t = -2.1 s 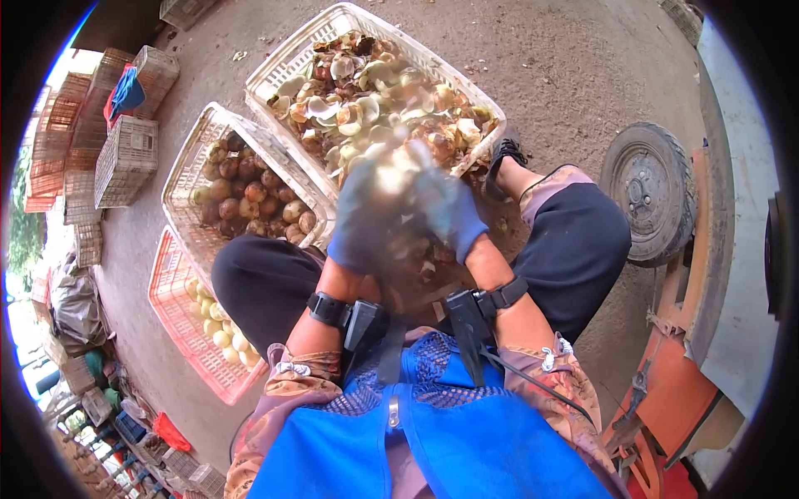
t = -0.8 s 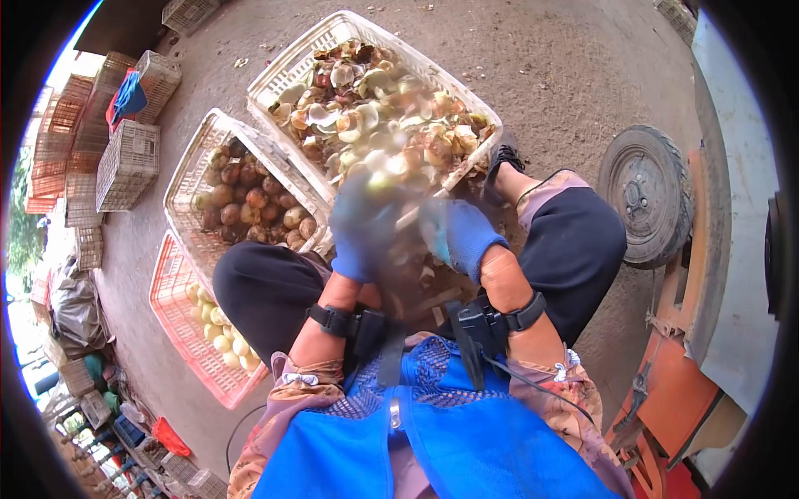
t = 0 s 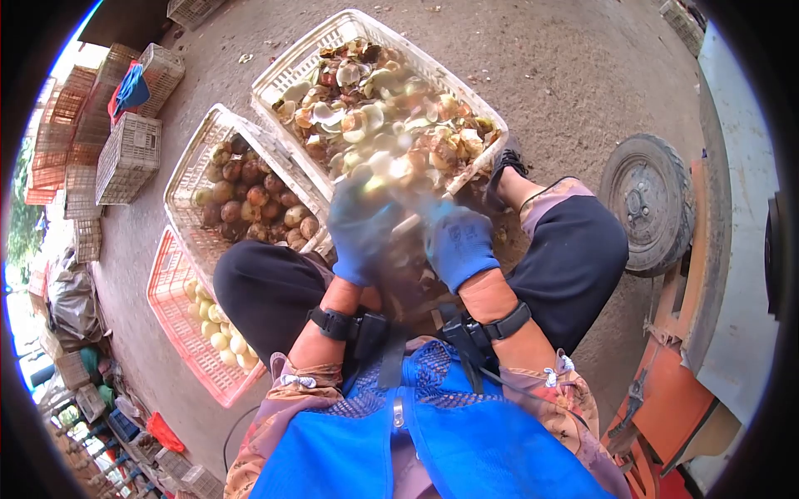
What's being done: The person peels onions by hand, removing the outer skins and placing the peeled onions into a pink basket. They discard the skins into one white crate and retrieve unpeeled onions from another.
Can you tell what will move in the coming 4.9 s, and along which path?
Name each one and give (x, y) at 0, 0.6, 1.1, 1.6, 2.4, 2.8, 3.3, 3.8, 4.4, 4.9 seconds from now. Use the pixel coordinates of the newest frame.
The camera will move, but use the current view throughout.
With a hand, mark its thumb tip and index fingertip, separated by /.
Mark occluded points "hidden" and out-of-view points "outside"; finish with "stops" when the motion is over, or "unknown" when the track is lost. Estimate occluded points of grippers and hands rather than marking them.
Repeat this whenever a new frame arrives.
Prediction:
onion: (378, 188) (397, 187) (405, 182) (390, 177) (401, 192) (399, 191) (398, 198) (403, 200) (410, 205) (414, 199)
small knife with wooden handle: (418, 207) (440, 192) (454, 177) (469, 160) hidden hidden hidden hidden hidden (467, 172)
left hand: (399, 198)/(380, 177) (404, 205)/(384, 180) (415, 217)/(397, 184) (390, 205)/(379, 170) (410, 213)/(394, 181) (403, 212)/(396, 186) (415, 216)/(409, 184) (408, 211)/(394, 184) (421, 222)/(410, 186) (419, 219)/(405, 180)
right hand: (431, 218)/(430, 207) (435, 201)/(442, 178) (424, 190)/(419, 175) (455, 162)/(449, 156) (412, 212)/(420, 194) (426, 204)/(423, 195) (432, 197)/(434, 189) (408, 213)/(419, 200) (421, 197)/(418, 192) (420, 196)/(424, 188)

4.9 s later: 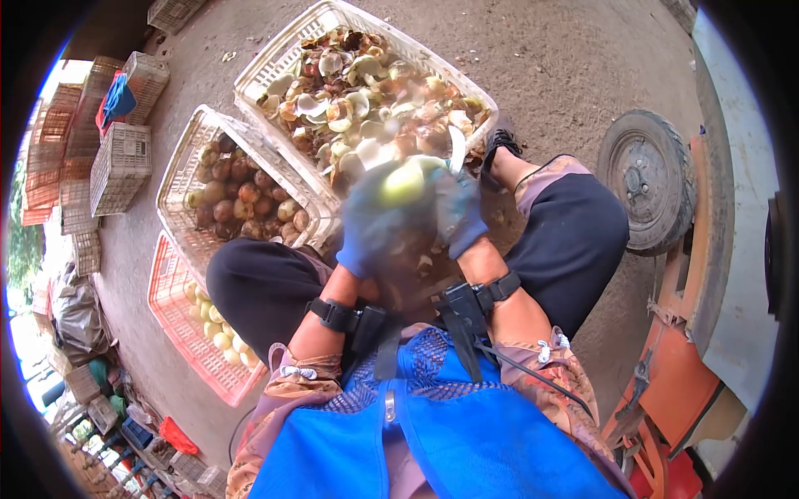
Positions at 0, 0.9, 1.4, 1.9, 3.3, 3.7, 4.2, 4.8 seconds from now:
onion: (402, 186) (409, 203) (384, 192) (385, 189) (380, 189) (386, 195) (380, 180) (382, 188)
small knife with wooden handle: (456, 155) (440, 162) (451, 160) hidden hidden (446, 136) hidden hidden
left hand: (408, 206)/(392, 167) (415, 226)/(404, 178) (368, 185)/(383, 170) (397, 208)/(395, 189) (397, 201)/(396, 182) (393, 207)/(390, 180) (366, 192)/(381, 174) (382, 197)/(394, 180)
right hand: (409, 182)/(412, 174) (413, 206)/(411, 190) (420, 187)/(417, 173) (399, 199)/(405, 175) (408, 190)/(407, 172) (433, 148)/(427, 139) (404, 192)/(412, 151) (405, 191)/(402, 174)

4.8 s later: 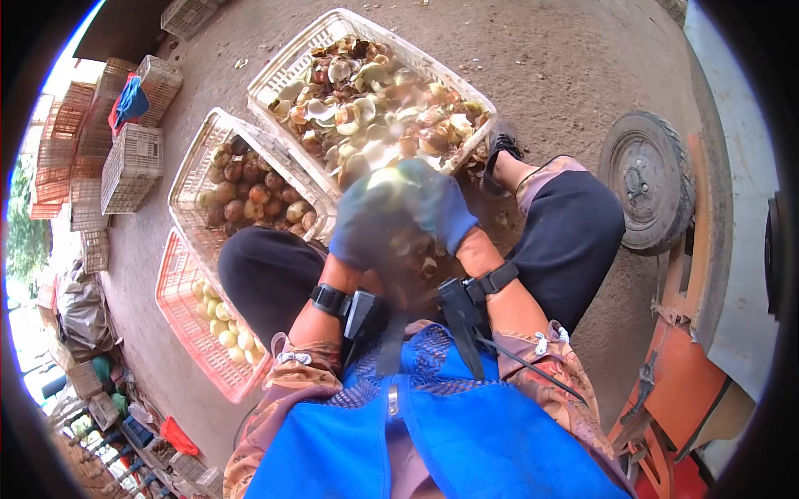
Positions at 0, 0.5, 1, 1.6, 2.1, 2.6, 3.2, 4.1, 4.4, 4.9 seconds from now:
onion: (386, 183) (398, 190) (182, 243) hidden hidden hidden hidden hidden hidden hidden
onion: hidden hidden hidden hidden hidden hidden (224, 219) (330, 210) (348, 207) (348, 203)
small knife with wooden handle: hidden (463, 132) (453, 193) (486, 209) (483, 225) (457, 228) (468, 222) (354, 245) (365, 235) (375, 226)
left hand: (385, 191)/(397, 176) (400, 207)/(403, 185) (192, 246)/(181, 226) (193, 269)/(203, 257) (267, 213)/(265, 205) (306, 236)/(304, 213) (215, 221)/(225, 212) (301, 199)/(318, 193) (336, 189)/(340, 189) (341, 189)/(339, 188)
right hand: (407, 186)/(405, 171) (430, 145)/(429, 133) (427, 169)/(431, 155) (469, 180)/(462, 169) (470, 199)/(470, 197) (443, 205)/(447, 210) (454, 191)/(454, 187) (368, 267)/(354, 225) (386, 260)/(368, 215) (386, 241)/(385, 216)

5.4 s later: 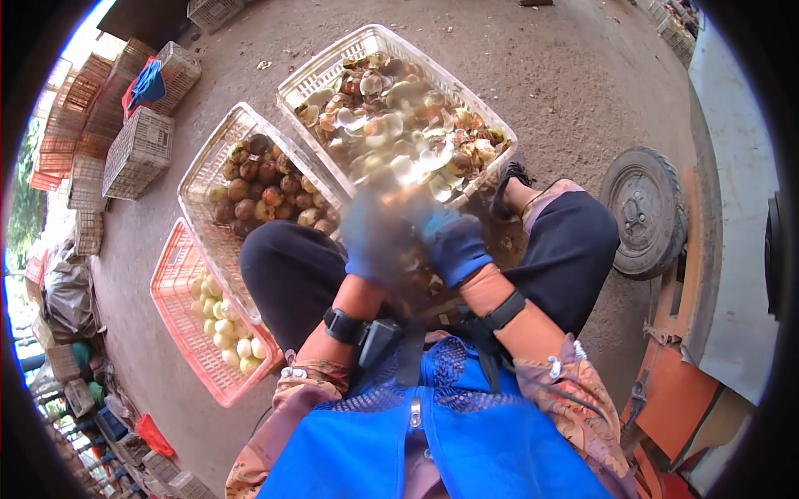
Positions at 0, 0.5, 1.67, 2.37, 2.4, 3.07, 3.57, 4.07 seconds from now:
onion: (397, 203) (402, 188) (396, 187) (396, 190) (395, 191) (400, 198) (407, 199) (413, 186)
left hand: (390, 190)/(389, 193) (402, 173)/(398, 169) (373, 173)/(400, 171) (407, 193)/(409, 174) (392, 189)/(403, 173) (388, 181)/(400, 169) (409, 190)/(404, 189) (390, 179)/(408, 175)
right hand: (416, 224)/(420, 209) (420, 199)/(415, 190) (420, 222)/(413, 194) (419, 219)/(419, 192) (420, 221)/(422, 196) (426, 231)/(428, 210) (432, 233)/(434, 204) (420, 207)/(421, 192)

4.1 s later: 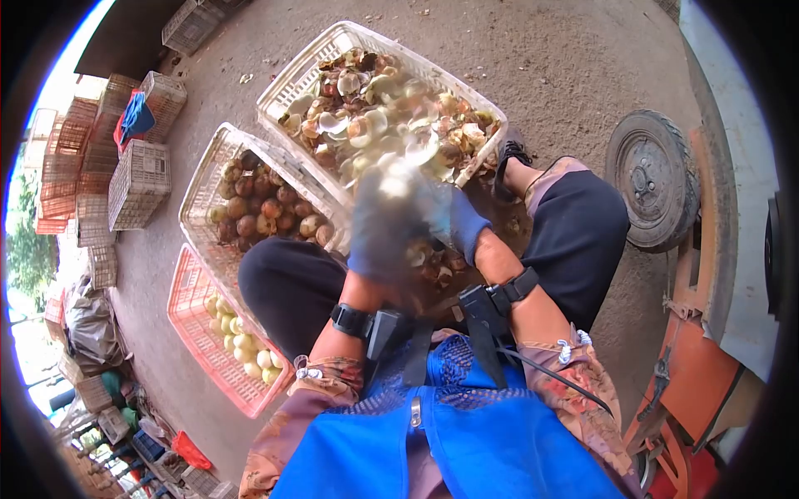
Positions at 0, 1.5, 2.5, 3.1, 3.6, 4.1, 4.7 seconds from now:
small knife with wooden handle: hidden (429, 216) (435, 212) (433, 203) (433, 193) (426, 200) hidden
left hand: (370, 185)/(390, 177) (404, 203)/(378, 173) (416, 205)/(391, 177) (405, 202)/(383, 175) (416, 206)/(387, 176) (400, 196)/(388, 173) (392, 191)/(379, 174)
right hand: (410, 206)/(409, 190) (426, 213)/(412, 179) (437, 223)/(417, 201) (438, 223)/(429, 195) (439, 218)/(436, 175) (436, 222)/(424, 186) (419, 211)/(408, 185)

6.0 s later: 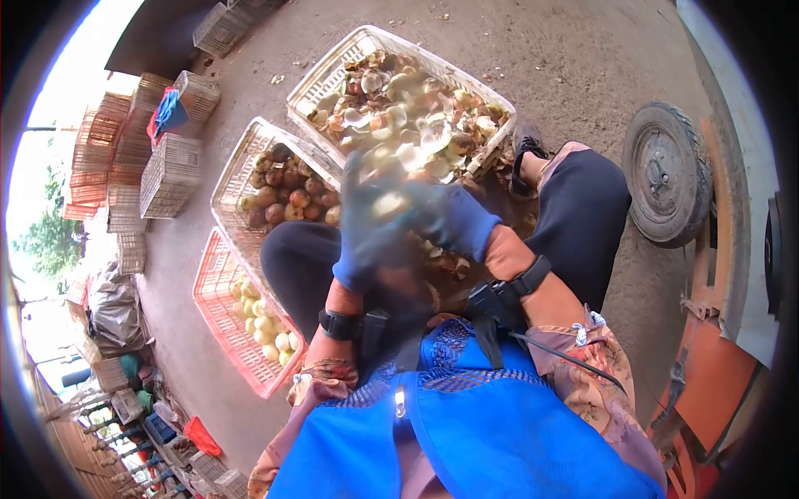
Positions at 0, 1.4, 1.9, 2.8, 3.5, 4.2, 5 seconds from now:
onion: (390, 206) (399, 184) (407, 191) (415, 179) (386, 166) (401, 175) (399, 178)
left hand: (407, 215)/(355, 155) (403, 196)/(384, 157) (414, 207)/(397, 155) (426, 198)/(422, 171) (396, 178)/(389, 152) (409, 185)/(404, 165) (387, 181)/(399, 162)
right hand: (408, 220)/(407, 201) (414, 197)/(404, 181) (425, 192)/(420, 175) (437, 146)/(434, 147) (429, 161)/(428, 161) (424, 183)/(424, 175) (459, 140)/(464, 142)

